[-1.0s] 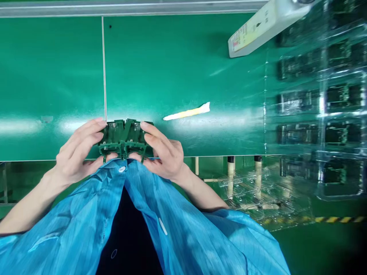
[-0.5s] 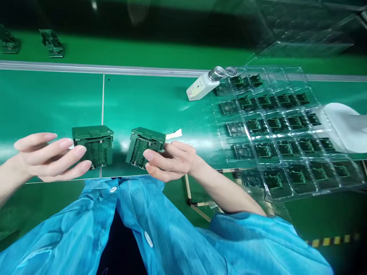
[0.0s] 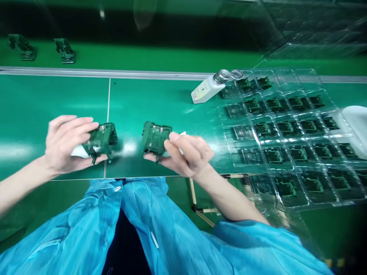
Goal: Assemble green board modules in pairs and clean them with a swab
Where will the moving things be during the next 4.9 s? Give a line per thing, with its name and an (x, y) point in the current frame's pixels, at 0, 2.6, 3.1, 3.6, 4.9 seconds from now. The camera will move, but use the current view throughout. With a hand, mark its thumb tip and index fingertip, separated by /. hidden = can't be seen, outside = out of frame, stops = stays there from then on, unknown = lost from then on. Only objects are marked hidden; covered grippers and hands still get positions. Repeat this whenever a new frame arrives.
green board module: (156, 140) (331, 58) (320, 78) hidden hidden
right hand: (147, 154)/(151, 146) (323, 52)/(340, 51) (315, 76)/(328, 72) (327, 87)/(312, 91) (131, 102)/(126, 96)

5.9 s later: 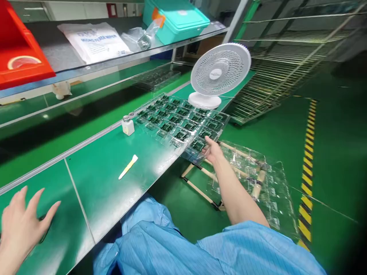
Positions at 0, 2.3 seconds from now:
clear tray filled with green modules: (179, 125) (139, 117)
empty clear plastic tray: (158, 77) (105, 105)
right hand: (199, 133)/(201, 133) (112, 110)/(120, 109)

